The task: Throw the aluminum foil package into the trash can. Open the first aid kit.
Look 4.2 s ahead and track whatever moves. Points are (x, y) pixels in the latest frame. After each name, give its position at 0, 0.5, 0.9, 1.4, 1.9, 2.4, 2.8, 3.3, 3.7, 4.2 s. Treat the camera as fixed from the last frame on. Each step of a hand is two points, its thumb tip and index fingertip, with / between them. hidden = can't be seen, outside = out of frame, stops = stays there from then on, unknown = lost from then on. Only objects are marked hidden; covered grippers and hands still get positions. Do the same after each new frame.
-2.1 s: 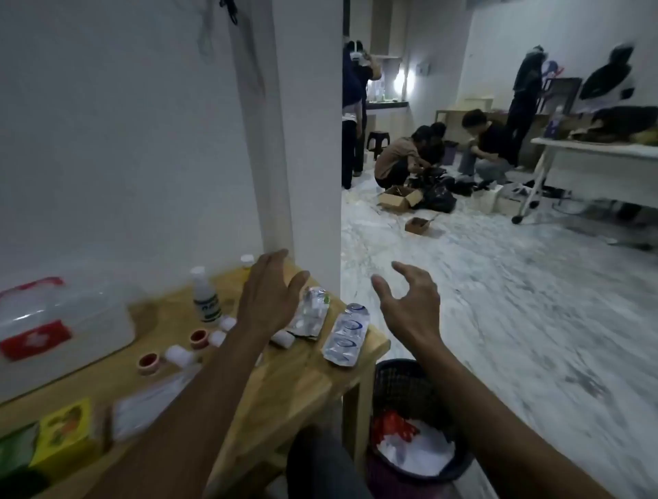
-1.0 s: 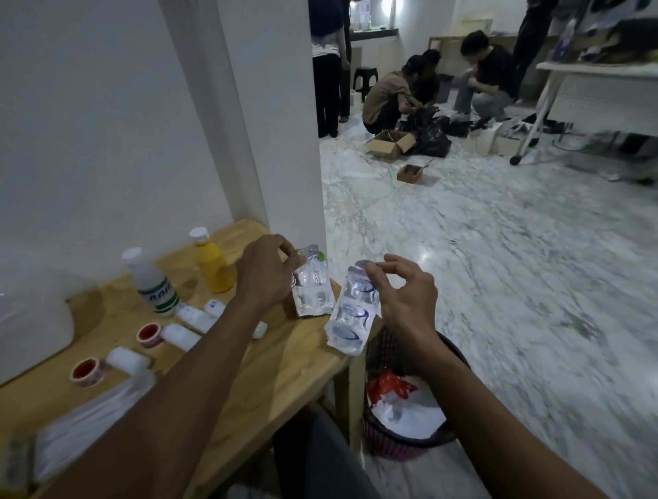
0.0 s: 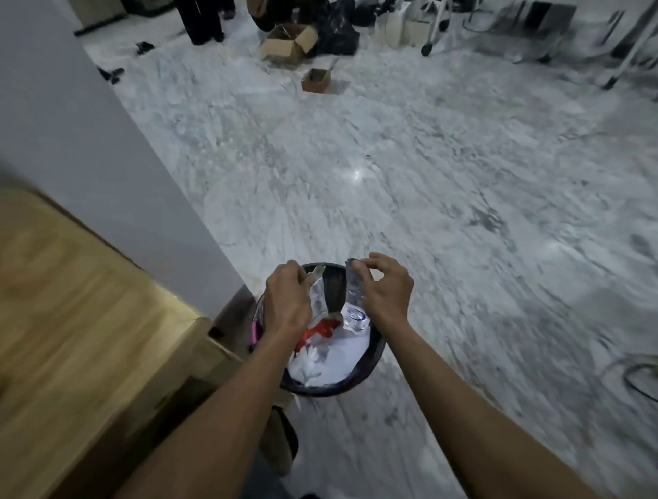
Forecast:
silver foil pack with green mark: (318, 294) (327, 344) (327, 344) (327, 344) (327, 344) hidden hidden hidden hidden hidden
silver foil pack with blue ovals: (356, 299) (346, 334) (346, 334) (346, 334) (346, 334) hidden hidden hidden hidden hidden
left hand: (309, 273)/(304, 283) (313, 291)/(300, 276) (311, 282)/(297, 269) (286, 212)/(258, 187) outside unknown
right hand: (353, 260)/(355, 268) (341, 279)/(356, 269) (340, 273)/(358, 263) (334, 201)/(352, 180) outside unknown

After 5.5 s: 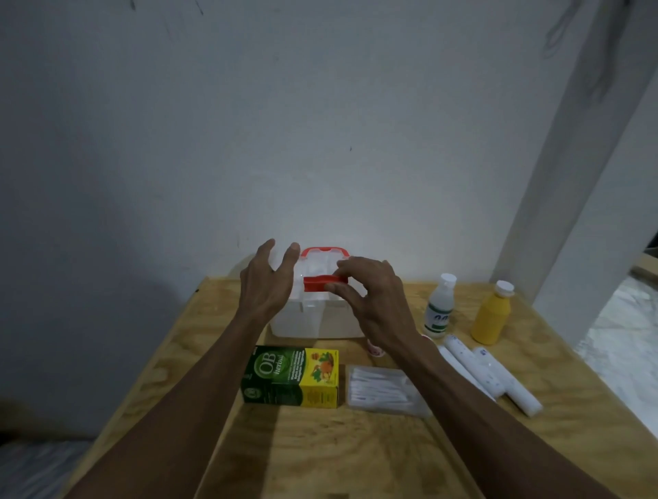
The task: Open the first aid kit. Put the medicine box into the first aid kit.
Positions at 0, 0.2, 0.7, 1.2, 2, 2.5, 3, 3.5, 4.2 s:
translucent first aid kit with red latch: (320, 298) (321, 297) (329, 288) stops
green and yellow medicine box: (291, 377) (291, 377) (291, 377) (291, 377) (291, 377) (290, 376) (291, 376) (386, 274) (353, 282)
left hand: (294, 244)/(273, 238) (275, 230)/(265, 238) (310, 274)/(282, 253) (308, 275)/(275, 251) (311, 278)/(288, 267) (311, 277)/(286, 264) (312, 278)/(283, 261) (310, 276)/(280, 258) (310, 276)/(276, 254)
right hand: (329, 284)/(336, 277) (333, 257)/(338, 252) (329, 166)/(341, 161) (335, 174)/(343, 163) (364, 233)/(372, 211) (302, 382)/(310, 333) (298, 377)/(295, 341) (398, 273)/(395, 249) (348, 273)/(349, 253)

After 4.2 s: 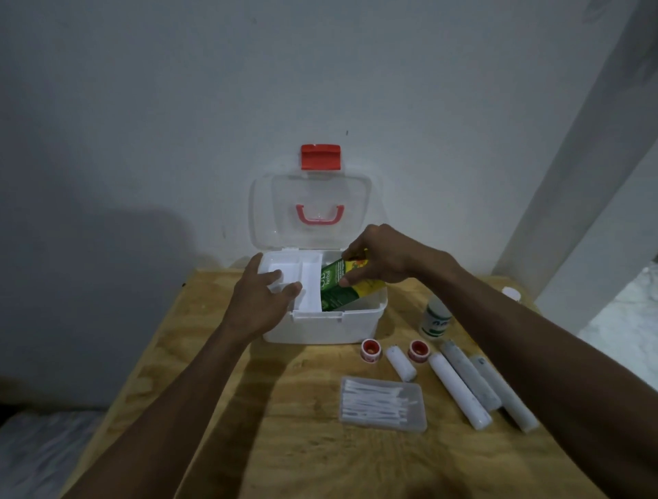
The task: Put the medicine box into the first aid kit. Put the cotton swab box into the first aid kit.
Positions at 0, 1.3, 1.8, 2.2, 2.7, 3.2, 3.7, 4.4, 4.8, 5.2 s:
green and yellow medicine box: (347, 283) (335, 299) (331, 303) stops
clear cotton swab box: (382, 403) (382, 403) (382, 403) (382, 403) (382, 403) (385, 408) (396, 307) (346, 274) (340, 282) (336, 282)
left hand: (301, 280)/(264, 252) (298, 278)/(278, 265) (298, 279)/(276, 264) (299, 279)/(277, 267) (302, 283)/(278, 265) (302, 282)/(279, 265) (301, 282)/(273, 259) (298, 280)/(271, 259) (298, 279)/(276, 264) (298, 279)/(277, 265)
right hand: (341, 277)/(344, 252) (319, 270)/(321, 252) (313, 276)/(316, 254) (324, 270)/(328, 244) (395, 405)/(399, 361) (384, 434)/(389, 382) (398, 327)/(405, 283) (343, 288)/(352, 255) (331, 294)/(339, 262) (333, 272)/(335, 253)

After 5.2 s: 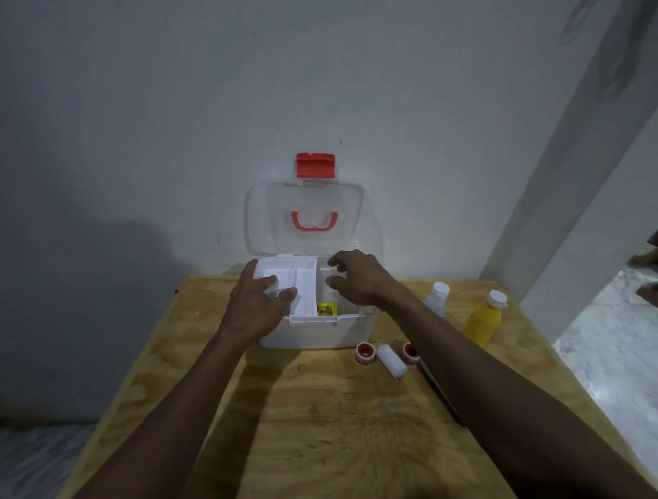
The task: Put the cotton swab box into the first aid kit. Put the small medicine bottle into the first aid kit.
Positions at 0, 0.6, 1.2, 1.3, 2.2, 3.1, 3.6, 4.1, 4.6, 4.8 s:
clear cotton swab box: (331, 287) (323, 286) hidden hidden hidden (344, 300) (344, 300) (344, 300) hidden hidden
small red and white tape roll: (365, 353) (365, 353) (365, 353) (365, 353) (365, 353) (365, 353) (366, 355) (364, 359) (337, 328) (287, 291)
small red and white tape roll: (410, 353) (410, 353) (410, 353) (410, 353) (410, 353) (410, 353) (411, 352) (416, 354) (404, 313) (352, 280)
left hand: (294, 284)/(273, 271) (295, 285)/(273, 271) (294, 284)/(273, 268) (295, 284)/(272, 269) (295, 284)/(274, 270) (374, 356)/(366, 347) (377, 364)/(371, 356) (373, 364)/(370, 366) (348, 338)/(343, 334) (294, 295)/(292, 290)
right hand: (327, 277)/(330, 259) (320, 263)/(326, 244) (303, 275)/(312, 244) (304, 275)/(312, 243) (306, 277)/(309, 252) (420, 349)/(421, 341) (413, 353)/(412, 347) (420, 355)/(419, 358) (401, 316)/(402, 314) (348, 278)/(350, 279)

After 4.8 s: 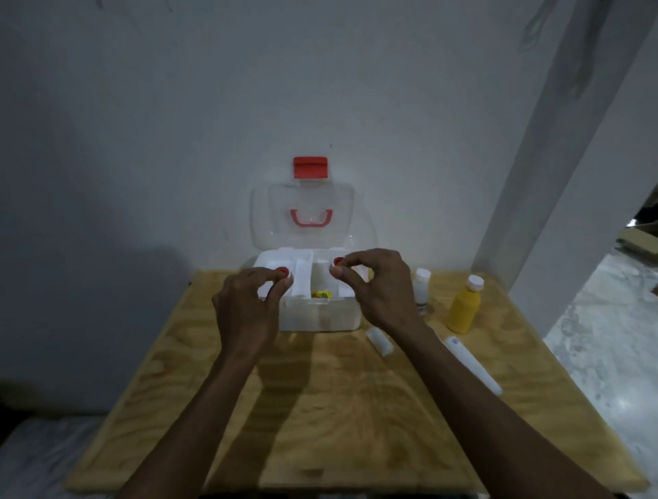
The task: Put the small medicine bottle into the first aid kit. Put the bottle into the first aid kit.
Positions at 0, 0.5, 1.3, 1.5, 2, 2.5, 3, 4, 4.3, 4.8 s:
small red and white tape roll: (283, 275) (268, 260) (269, 269) stops
small red and white tape roll: (338, 264) (283, 252) (282, 263) stops
white bottle with green label: (421, 290) (421, 290) (421, 290) (421, 290) (421, 290) (421, 290) (421, 295) (424, 271) (344, 228) (330, 253)
yellow bottle with white cap: (465, 305) (465, 305) (465, 305) (465, 305) (465, 305) (465, 305) (464, 307) (464, 272) (392, 240) (351, 259)
left hand: (287, 277)/(286, 274) (273, 257)/(268, 257) (272, 266)/(265, 263) (274, 270)/(265, 265) (276, 260)/(263, 249) (421, 279)/(407, 253) (436, 285)/(431, 270) (428, 237)/(421, 226) (344, 196)/(334, 188) (331, 226)/(326, 219)
right hand: (333, 261)/(336, 263) (277, 248)/(281, 248) (275, 260)/(282, 259) (276, 261)/(282, 259) (298, 245)/(301, 240) (487, 272)/(499, 259) (475, 286)/(481, 275) (482, 241)/(483, 235) (409, 209)/(409, 203) (358, 234)/(360, 227)

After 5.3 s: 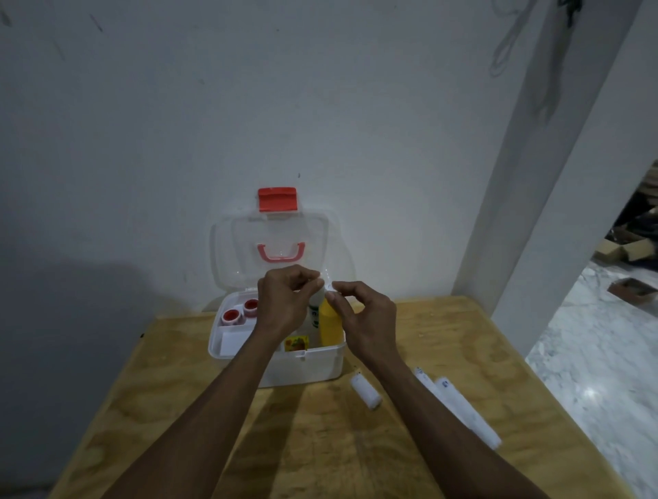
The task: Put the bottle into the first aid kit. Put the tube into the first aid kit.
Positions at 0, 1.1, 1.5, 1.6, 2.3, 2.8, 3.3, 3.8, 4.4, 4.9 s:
white bottle with green label: (317, 301) (319, 307) (324, 291) stops
short white gauze roll: (365, 390) (365, 390) (365, 390) (365, 390) (366, 385) (367, 380) (255, 328) (238, 333) (243, 337) (248, 339)
long white gauze roll: (432, 426) (432, 426) (432, 426) (432, 426) (428, 419) (427, 399) (320, 321) (268, 317) stops
left hand: (319, 280)/(316, 273) (314, 293)/(324, 282) (353, 317)/(347, 302) (370, 344)/(361, 332) (375, 379)/(365, 372) (371, 383)/(363, 368) (256, 332)/(248, 316) (244, 328)/(240, 314) (241, 324)/(240, 318) (242, 320)/(238, 310)
right hand: (332, 292)/(333, 285) (334, 310)/(333, 302) (418, 343)/(420, 333) (422, 376)/(424, 362) (427, 411)/(420, 404) (426, 395)/(425, 383) (325, 315)/(327, 305) (266, 298)/(278, 293) (261, 309)/(275, 305) (267, 306)/(273, 295)

